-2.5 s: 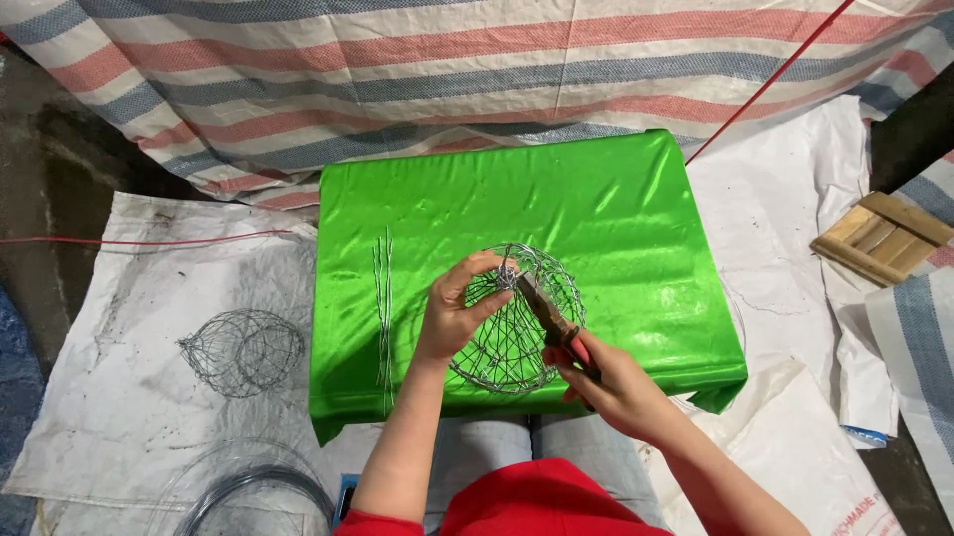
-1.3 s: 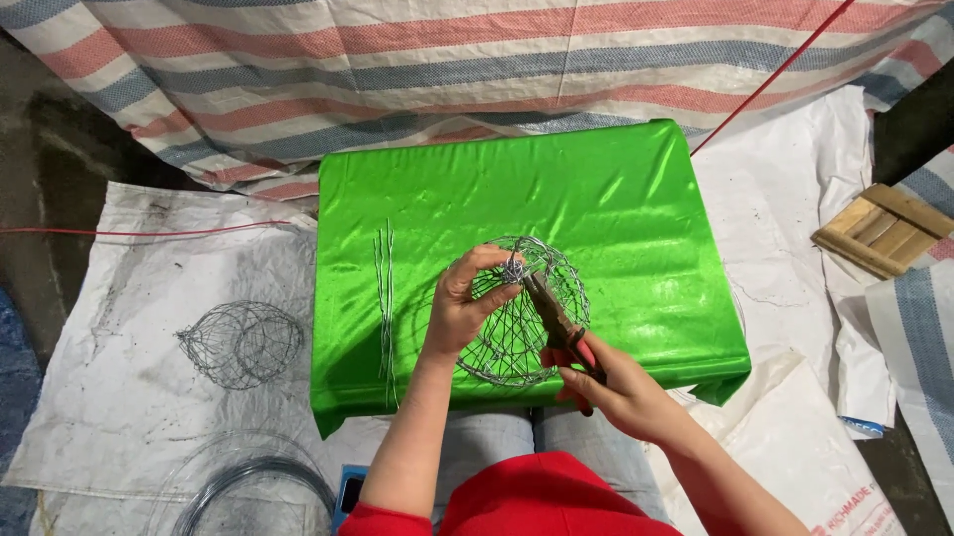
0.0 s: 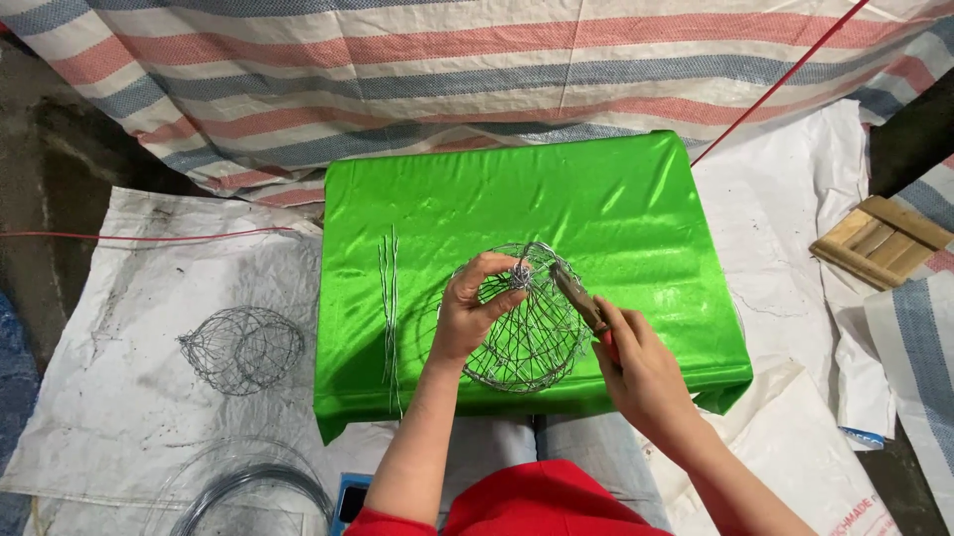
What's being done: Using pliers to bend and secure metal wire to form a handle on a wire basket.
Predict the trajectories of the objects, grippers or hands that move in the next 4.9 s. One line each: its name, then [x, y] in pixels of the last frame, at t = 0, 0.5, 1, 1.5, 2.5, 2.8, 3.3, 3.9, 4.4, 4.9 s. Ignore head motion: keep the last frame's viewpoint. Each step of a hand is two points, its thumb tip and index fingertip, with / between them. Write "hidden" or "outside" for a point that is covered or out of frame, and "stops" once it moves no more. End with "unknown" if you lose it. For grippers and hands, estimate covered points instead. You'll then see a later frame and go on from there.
pliers with red and black handles: [595, 319] [591, 297] [582, 302] [579, 320] [581, 327] [582, 326] [580, 324] [576, 327] [572, 334] [578, 347]
right hand: [597, 345]/[596, 296] [609, 306]/[603, 261] [600, 305]/[590, 269] [587, 336]/[583, 309] [583, 364]/[574, 325] [583, 360]/[577, 320] [581, 357]/[581, 327] [575, 368]/[571, 333] [571, 372]/[559, 351] [588, 375]/[552, 356]

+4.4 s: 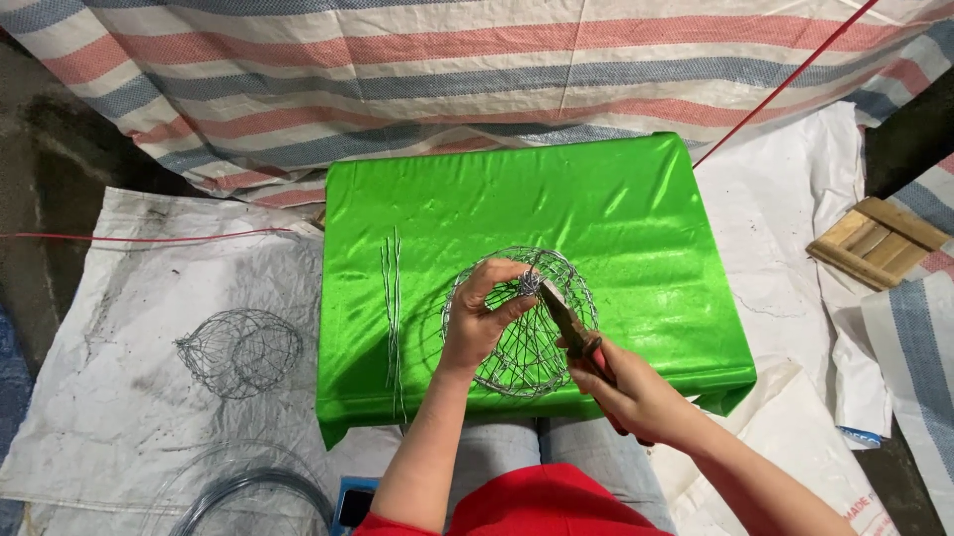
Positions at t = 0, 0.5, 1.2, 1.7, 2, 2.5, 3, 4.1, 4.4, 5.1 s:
silver wire basket with hook handle: [522, 323] [521, 325] [530, 322] [533, 320] [542, 310] [541, 306] [545, 307] [541, 304] stops
pliers with red and black handles: [578, 339] [585, 352] [660, 341] [640, 343] [634, 360] [605, 353] [596, 332] [581, 324] [589, 319] [602, 303]
left hand: [538, 307]/[531, 275] [537, 310]/[532, 277] [545, 303]/[554, 277] [550, 292]/[545, 261] [539, 267]/[547, 239] [542, 264]/[563, 228] [563, 257]/[570, 234] [534, 250]/[558, 233] stops
right hand: [578, 378]/[565, 356] [596, 381]/[558, 362] [634, 378]/[624, 340] [632, 401]/[613, 342] [641, 427]/[608, 367] [615, 415]/[583, 364] [594, 376]/[577, 352] [580, 350]/[568, 351] [583, 343]/[583, 341] [609, 319]/[609, 298]

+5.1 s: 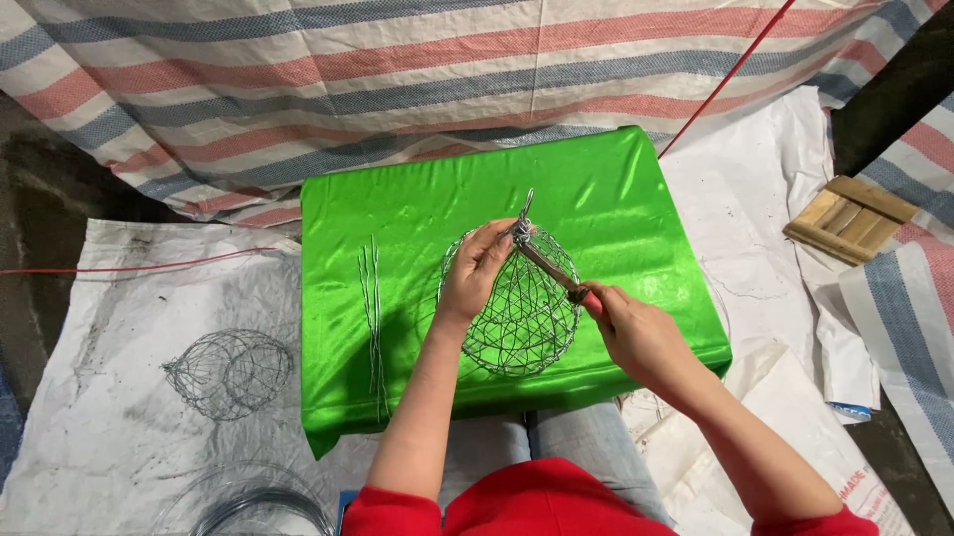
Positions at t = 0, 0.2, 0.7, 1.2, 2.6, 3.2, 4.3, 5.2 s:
silver wire basket with hook handle: [514, 299] [514, 300] [519, 306] [518, 303] [515, 283] [502, 281] [529, 281] [536, 280]
pliers with red and black handles: [578, 292] [581, 301] [613, 319] [620, 305] [599, 278] stops
left hand: [505, 241]/[528, 226] [505, 240]/[524, 225] [520, 251]/[528, 234] [521, 253]/[530, 234] [483, 324]/[443, 266] [437, 310]/[426, 266] [443, 294]/[449, 282] [511, 304]/[472, 256]
right hand: [587, 307]/[587, 287] [600, 313]/[590, 284] [605, 346]/[599, 328] [608, 327]/[608, 317] [588, 320]/[592, 286] [599, 331]/[600, 295] [582, 316]/[602, 276] [614, 282]/[627, 256]

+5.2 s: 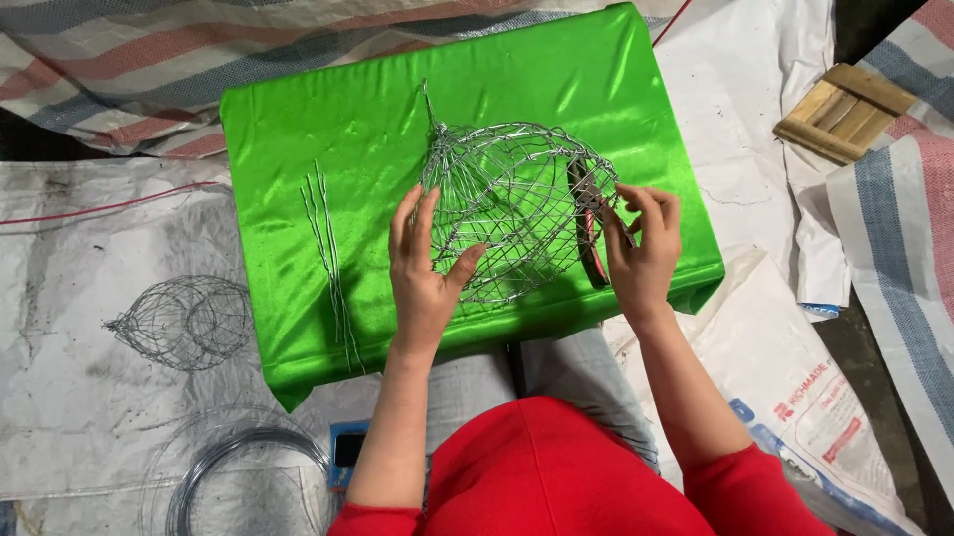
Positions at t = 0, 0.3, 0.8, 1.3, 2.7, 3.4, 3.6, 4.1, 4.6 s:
left hand: [487, 243]/[437, 186] [485, 244]/[436, 191] [473, 245]/[422, 195] [474, 247]/[424, 198] [474, 247]/[424, 200] [479, 253]/[427, 201] [492, 265]/[421, 203] [493, 262]/[428, 199] [493, 261]/[431, 199]
right hand: [605, 208]/[623, 178] [597, 190]/[617, 156] [569, 211]/[606, 159] [574, 200]/[602, 158] [541, 250]/[631, 180] [539, 247]/[628, 180] [540, 259]/[624, 183] [533, 268]/[623, 197] [545, 269]/[636, 211]

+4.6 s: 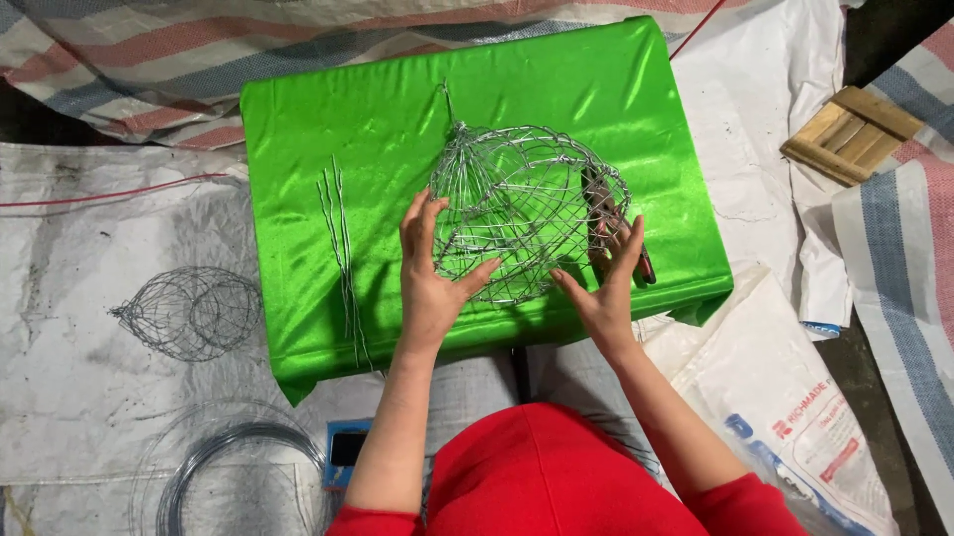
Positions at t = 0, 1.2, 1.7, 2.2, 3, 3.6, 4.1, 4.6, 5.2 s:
silver wire basket with hook handle: [528, 213] [527, 212] [524, 213] [521, 212] [513, 209] [509, 208] stops
left hand: [505, 260]/[447, 195] [506, 256]/[448, 194] [494, 256]/[437, 199] [491, 254]/[435, 201] [492, 255]/[428, 197] [482, 257]/[410, 203] [481, 257]/[410, 204] stops
right hand: [552, 271]/[645, 217] [558, 296]/[568, 272] [568, 269]/[562, 250] [557, 266]/[555, 245] [539, 290]/[554, 245] [548, 285]/[559, 252] [545, 281]/[555, 270] [545, 280]/[557, 273] [542, 299]/[573, 255]

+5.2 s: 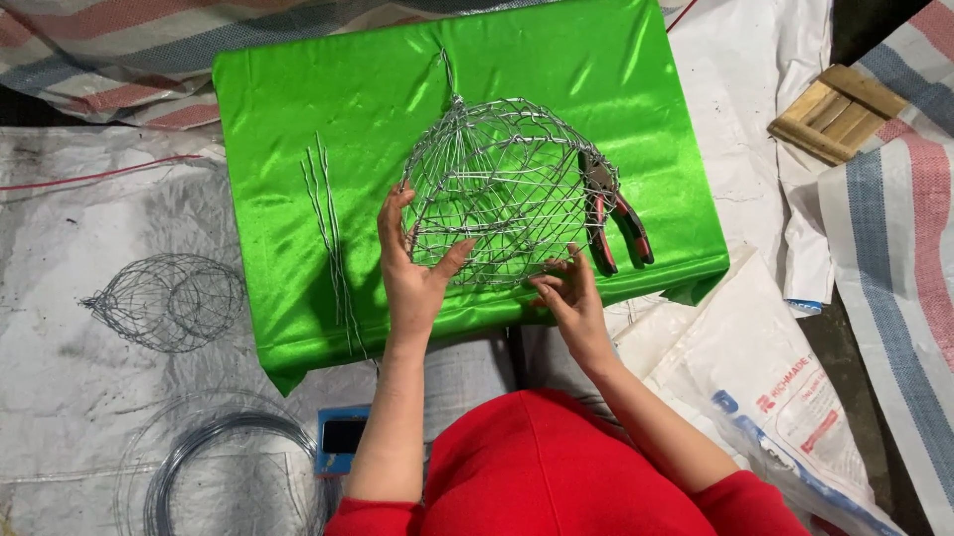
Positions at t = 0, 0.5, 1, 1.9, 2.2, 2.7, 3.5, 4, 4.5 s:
silver wire basket with hook handle: [501, 192] [493, 195] [487, 197] [508, 229] [486, 220] [474, 217] [499, 222] [512, 204] [526, 198]
pliers with red and black handles: [604, 198] [604, 198] [604, 198] [604, 198] [604, 198] [604, 198] [604, 198] [604, 198] [727, 165]
left hand: [474, 240]/[408, 192] [463, 246]/[382, 193] [452, 256]/[382, 207] [464, 339]/[457, 245] [427, 287]/[439, 226] [431, 235]/[423, 229] [533, 186]/[479, 121] [533, 149]/[527, 120] [521, 131]/[521, 112]
right hand: [541, 286]/[571, 241] [537, 284]/[549, 243] [567, 281]/[553, 248] [604, 216]/[578, 139] [566, 235]/[553, 157] [565, 205]/[569, 148] [525, 208]/[535, 142] [556, 224]/[571, 163] [604, 240]/[610, 204]

